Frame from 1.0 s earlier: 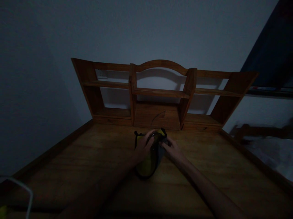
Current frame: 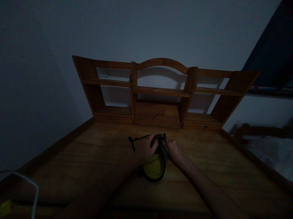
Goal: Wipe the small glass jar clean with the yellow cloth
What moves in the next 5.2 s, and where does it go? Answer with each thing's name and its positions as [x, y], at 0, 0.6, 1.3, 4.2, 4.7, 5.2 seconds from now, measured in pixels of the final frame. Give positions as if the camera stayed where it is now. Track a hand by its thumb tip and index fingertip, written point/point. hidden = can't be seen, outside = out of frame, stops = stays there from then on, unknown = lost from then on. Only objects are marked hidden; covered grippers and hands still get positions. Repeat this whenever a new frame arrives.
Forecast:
small glass jar: [155, 142] [154, 141] [155, 143] [144, 133] [147, 133] [152, 135]
yellow cloth with dark trim: [153, 162] [153, 160] [154, 161] [154, 151] [154, 151] [152, 153]
left hand: [157, 141]/[158, 136] [152, 136]/[155, 136] [159, 143]/[157, 135] [149, 133]/[151, 135] [149, 135]/[150, 136] [152, 137]/[153, 138]
right hand: [162, 143]/[161, 141] [162, 141]/[160, 140] [162, 144]/[158, 138] [165, 136]/[163, 135] [163, 138]/[162, 135] [158, 144]/[156, 137]

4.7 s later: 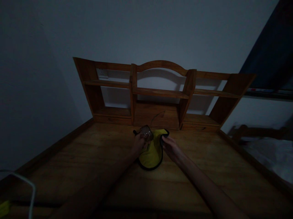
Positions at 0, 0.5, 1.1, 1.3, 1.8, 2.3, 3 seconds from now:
small glass jar: [146, 134] [151, 136] [152, 138] [153, 139] [154, 140] [154, 139] hidden
yellow cloth with dark trim: [153, 151] [151, 153] [149, 154] [148, 154] [148, 155] [152, 152] [154, 156]
right hand: [163, 138]/[161, 136] [157, 145]/[155, 137] [158, 142]/[156, 139] [159, 141]/[156, 140] [160, 140]/[157, 139] [162, 139]/[159, 137] [157, 150]/[157, 134]

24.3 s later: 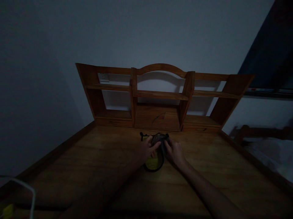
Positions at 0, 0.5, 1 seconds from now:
right hand: [166, 141]/[163, 141] [166, 141]/[163, 145] [166, 139]/[164, 147]

